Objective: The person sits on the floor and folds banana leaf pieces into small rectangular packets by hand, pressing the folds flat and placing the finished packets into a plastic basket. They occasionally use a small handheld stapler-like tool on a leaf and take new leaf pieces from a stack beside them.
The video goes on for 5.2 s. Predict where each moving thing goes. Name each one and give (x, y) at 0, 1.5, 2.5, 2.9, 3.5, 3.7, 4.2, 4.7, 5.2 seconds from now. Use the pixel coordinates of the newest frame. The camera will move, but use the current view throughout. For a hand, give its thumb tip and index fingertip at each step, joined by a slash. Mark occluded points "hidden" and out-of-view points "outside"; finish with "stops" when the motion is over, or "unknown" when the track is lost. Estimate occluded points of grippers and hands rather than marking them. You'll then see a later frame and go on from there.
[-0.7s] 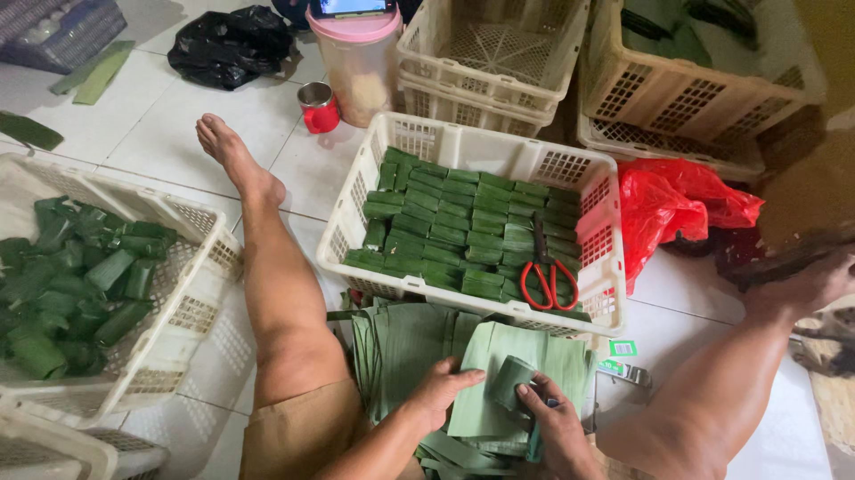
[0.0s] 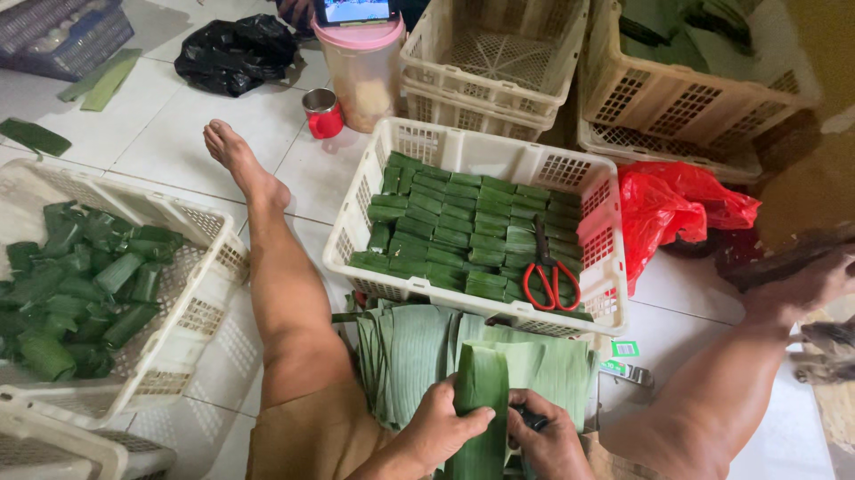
green banana leaf piece: (480, 413) (485, 420) (486, 445) (488, 443) (489, 456) (488, 457) (462, 445) (459, 461) (468, 461)
small teal stapler: (532, 420) (539, 423) (536, 422) (533, 430) (533, 438) (535, 428) (501, 466) (497, 453) hidden
left hand: (490, 413)/(492, 396) (486, 419)/(494, 377) (485, 411)/(484, 404) (488, 402)/(487, 390) (498, 423)/(487, 416) (497, 408)/(489, 407) (467, 392)/(479, 408) (484, 423)/(472, 423) (476, 425)/(468, 428)
right hand: (502, 412)/(499, 404) (515, 402)/(509, 403) (508, 405)/(511, 406) (505, 415)/(509, 405) (509, 422)/(512, 412) (509, 412)/(507, 408) (502, 435)/(477, 428) (479, 470)/(484, 408) (476, 457)/(485, 424)

